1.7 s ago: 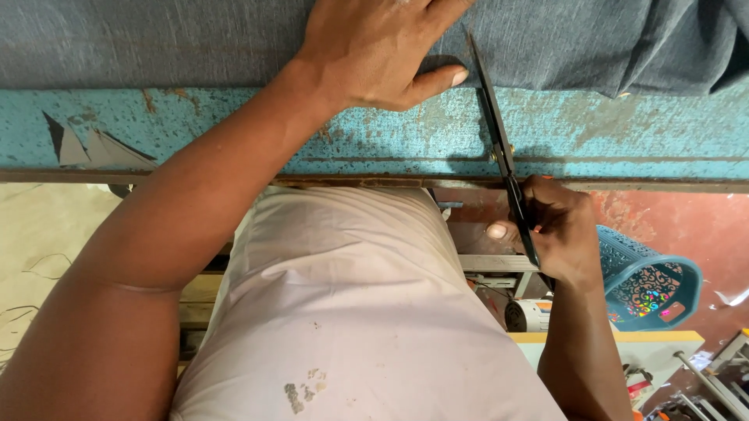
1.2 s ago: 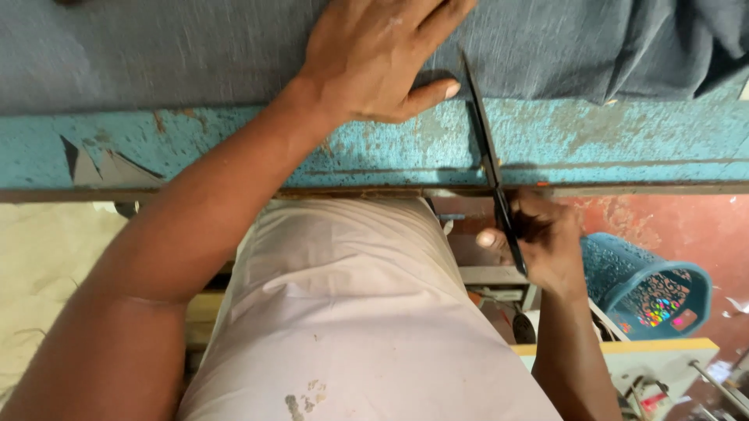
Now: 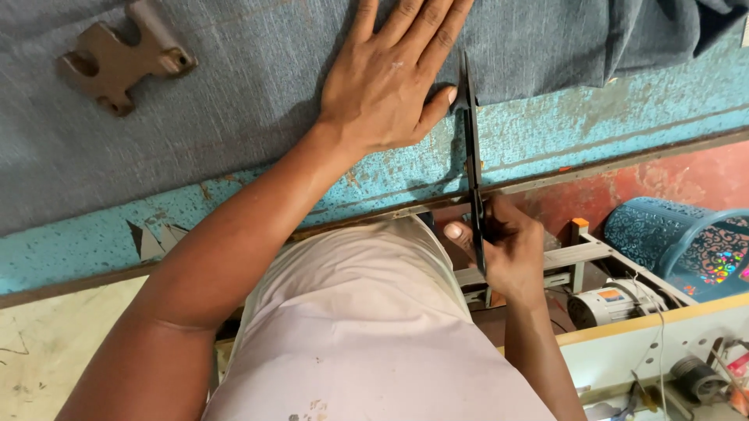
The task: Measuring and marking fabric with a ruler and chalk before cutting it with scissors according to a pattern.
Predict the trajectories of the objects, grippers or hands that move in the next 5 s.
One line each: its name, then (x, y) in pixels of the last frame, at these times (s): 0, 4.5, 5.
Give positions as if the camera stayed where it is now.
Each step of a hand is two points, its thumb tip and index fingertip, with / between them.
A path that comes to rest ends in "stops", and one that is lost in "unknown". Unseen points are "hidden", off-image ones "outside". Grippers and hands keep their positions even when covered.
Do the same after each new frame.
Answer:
black tailor's scissors: (474, 164) (419, 68) (423, 63)
right hand: (450, 222)/(496, 242) (369, 79)/(375, 142) (368, 74)/(375, 134)

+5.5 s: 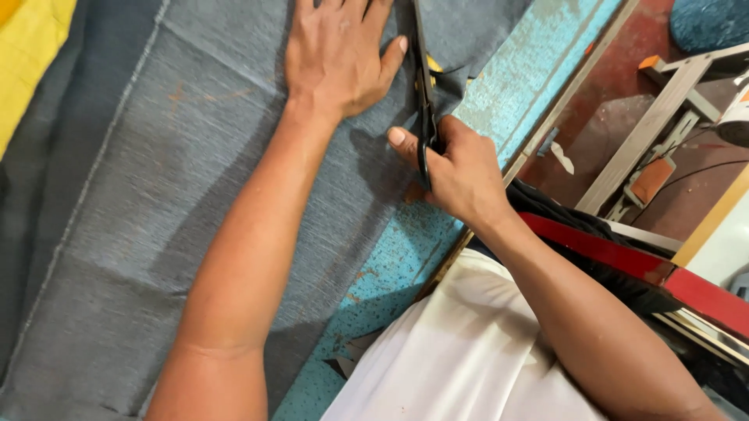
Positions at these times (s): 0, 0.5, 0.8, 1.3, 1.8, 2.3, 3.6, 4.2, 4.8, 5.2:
black tailor's scissors: (423, 82) (420, 80) (421, 76) (424, 81) (429, 85) (431, 87) (469, 85) (535, 18) outside outside
left hand: (405, 35)/outside (408, 39)/outside (408, 37)/outside (408, 37)/outside (409, 40)/outside (410, 38)/outside (413, 37)/outside (416, 39)/outside outside (451, 6)/outside
right hand: (392, 130)/(433, 159) (384, 120)/(423, 149) (388, 121)/(424, 153) (392, 120)/(427, 156) (396, 123)/(431, 158) (398, 123)/(431, 160) (455, 116)/(471, 145) (577, 60)/(610, 53) (588, 16)/outside (587, 14)/outside

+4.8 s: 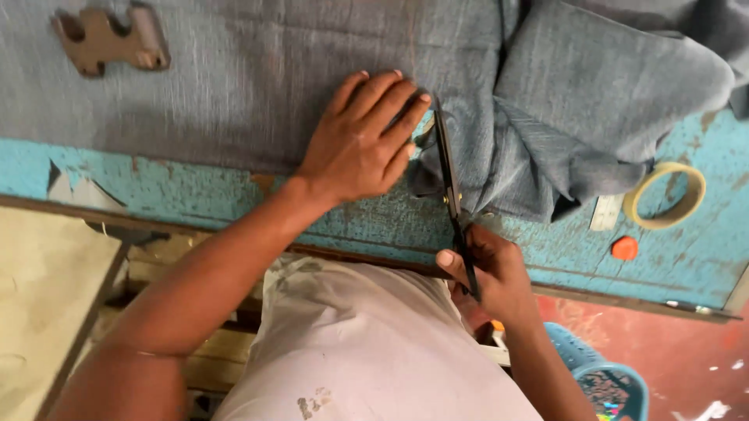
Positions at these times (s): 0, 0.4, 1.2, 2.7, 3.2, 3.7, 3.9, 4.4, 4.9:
black tailor's scissors: (453, 199) (455, 197) (452, 193) (449, 174) (447, 161) (444, 147) (442, 134) (439, 115) (436, 94)
left hand: (416, 140)/(426, 96) (406, 141)/(418, 97) (400, 140)/(412, 92) (393, 140)/(411, 93) (392, 138)/(410, 89) (391, 140)/(411, 89) (389, 139)/(411, 90) (390, 138)/(411, 87) (390, 133)/(410, 86)
right hand: (440, 253)/(474, 265) (443, 252)/(473, 267) (435, 244)/(455, 261) (426, 227)/(452, 244) (423, 215)/(461, 233) (420, 202)/(447, 218) (416, 189)/(445, 207) (413, 169)/(446, 190) (411, 150)/(441, 171)

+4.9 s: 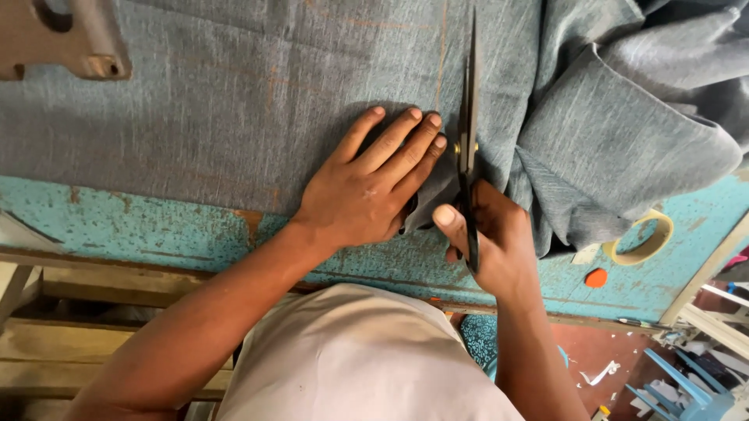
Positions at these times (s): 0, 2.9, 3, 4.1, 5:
black tailor's scissors: (467, 149) outside outside outside (601, 4)
left hand: (415, 188)/(442, 140) (410, 168)/(439, 133) (410, 170)/(437, 133) (412, 167)/(436, 137) (423, 175)/(447, 138)
right hand: (439, 209)/(462, 227) outside outside outside (690, 79)/(699, 34)

